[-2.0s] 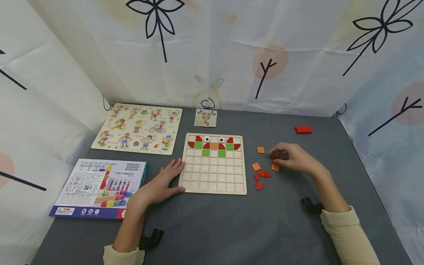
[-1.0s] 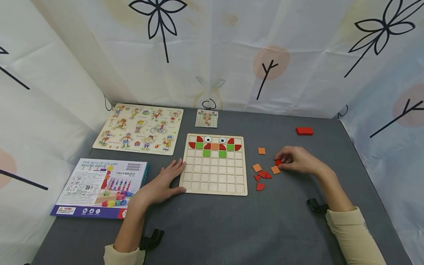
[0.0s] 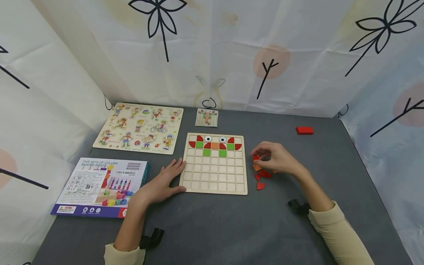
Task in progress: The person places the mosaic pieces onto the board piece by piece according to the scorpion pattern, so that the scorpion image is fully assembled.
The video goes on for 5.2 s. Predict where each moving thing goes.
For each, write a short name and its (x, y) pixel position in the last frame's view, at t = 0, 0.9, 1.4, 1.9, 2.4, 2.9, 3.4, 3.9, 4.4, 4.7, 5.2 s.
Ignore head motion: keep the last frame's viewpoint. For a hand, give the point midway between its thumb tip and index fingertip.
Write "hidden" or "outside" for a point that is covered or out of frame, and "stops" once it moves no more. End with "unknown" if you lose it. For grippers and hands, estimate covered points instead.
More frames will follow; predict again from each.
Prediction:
red quarter-circle mosaic piece: (256, 158) (227, 160) (225, 160) stops
red quarter-circle mosaic piece: (262, 174) (262, 174) (262, 174) (262, 174) (262, 174) (262, 174) (262, 174) (262, 174) (262, 174) (263, 172) (249, 166)
right hand: (253, 160) (223, 163) (222, 164) (223, 164) (222, 166) (220, 163) (233, 163) (258, 175) (262, 175) (263, 175) (249, 169)

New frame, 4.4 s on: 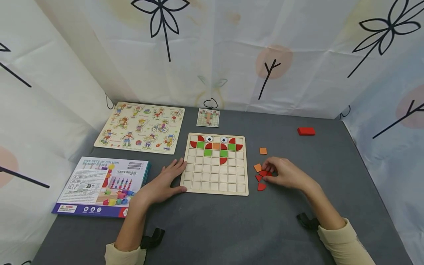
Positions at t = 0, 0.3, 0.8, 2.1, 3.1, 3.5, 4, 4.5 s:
red quarter-circle mosaic piece: (263, 174) (264, 173) (251, 167) (211, 159) stops
right hand: (263, 176) (264, 176) (251, 170) (210, 160) (204, 162) (205, 162) (209, 161) (234, 160)

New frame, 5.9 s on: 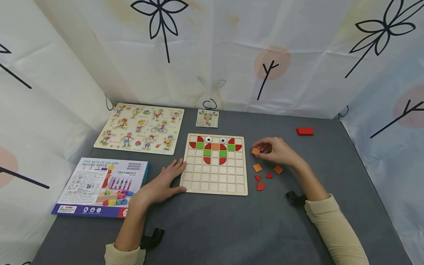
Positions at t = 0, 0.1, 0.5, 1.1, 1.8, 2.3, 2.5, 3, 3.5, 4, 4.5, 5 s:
orange square mosaic piece: (256, 152) (252, 152) (235, 152) (218, 153) stops
orange square mosaic piece: (257, 168) (257, 168) (257, 168) (257, 168) (257, 168) (257, 168) (257, 168) (257, 168) (256, 165) (240, 164) (222, 163) (215, 161)
right hand: (255, 153) (250, 153) (233, 155) (214, 155) (212, 155) (226, 159) (238, 163) (256, 169) (256, 166) (239, 166) (220, 165) (214, 163)

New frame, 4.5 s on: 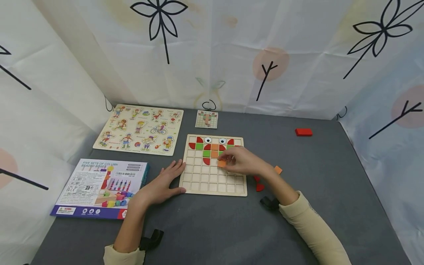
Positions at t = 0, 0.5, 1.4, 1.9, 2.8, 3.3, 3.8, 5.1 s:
orange square mosaic piece: (278, 170) (278, 170) hidden hidden (278, 169) (271, 166) (242, 166) (214, 169)
right hand: (219, 166) (213, 164) (228, 164) (254, 169) (277, 170) (271, 168) (241, 168) (212, 172)

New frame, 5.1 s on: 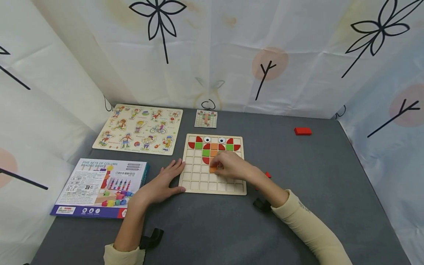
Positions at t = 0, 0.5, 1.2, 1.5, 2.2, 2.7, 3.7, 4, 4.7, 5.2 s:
red quarter-circle mosaic piece: (259, 187) (259, 187) (259, 187) (259, 187) (259, 186) (252, 180) (215, 177) stops
right hand: (212, 171) (214, 171) (247, 172) (255, 182) (259, 188) (251, 183) (215, 180) (214, 180) (212, 180) (213, 173)

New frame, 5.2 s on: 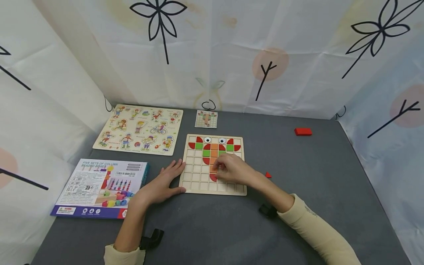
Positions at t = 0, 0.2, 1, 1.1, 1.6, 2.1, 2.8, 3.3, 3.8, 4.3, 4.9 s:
small red triangle mosaic piece: (268, 175) (268, 175) (268, 175) (268, 175) (268, 175) (264, 173) (236, 174) (223, 178) stops
right hand: (213, 173) (218, 172) (258, 175) (261, 176) (267, 178) (264, 176) (236, 178) (223, 182) (221, 182) (234, 177) (255, 180)

